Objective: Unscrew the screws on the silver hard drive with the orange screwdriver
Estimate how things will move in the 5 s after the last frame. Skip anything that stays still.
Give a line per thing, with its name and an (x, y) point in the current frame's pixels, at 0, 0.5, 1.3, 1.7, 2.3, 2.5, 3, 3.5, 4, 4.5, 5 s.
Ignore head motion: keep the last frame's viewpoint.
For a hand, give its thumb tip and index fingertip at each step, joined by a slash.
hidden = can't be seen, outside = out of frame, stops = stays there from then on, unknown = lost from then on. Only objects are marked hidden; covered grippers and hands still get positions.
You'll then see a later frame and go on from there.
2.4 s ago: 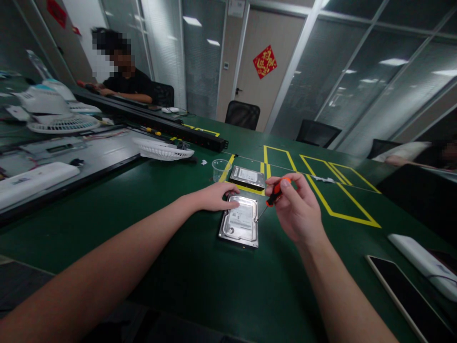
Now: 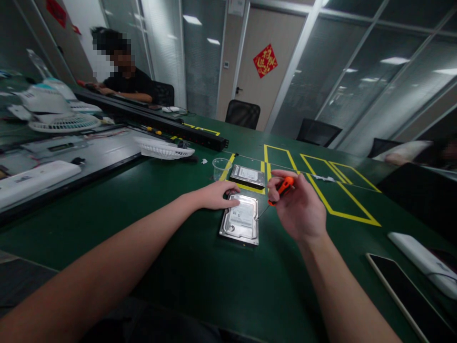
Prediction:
right hand: (296, 173)/(278, 175) (291, 175)/(283, 178) (292, 174)/(278, 178) (292, 174)/(282, 175) (291, 175)/(280, 175) (293, 174)/(277, 179) (294, 174)/(277, 178) (294, 174)/(278, 178) (288, 176)/(282, 178) (285, 177)/(286, 184) (290, 176)/(280, 184)

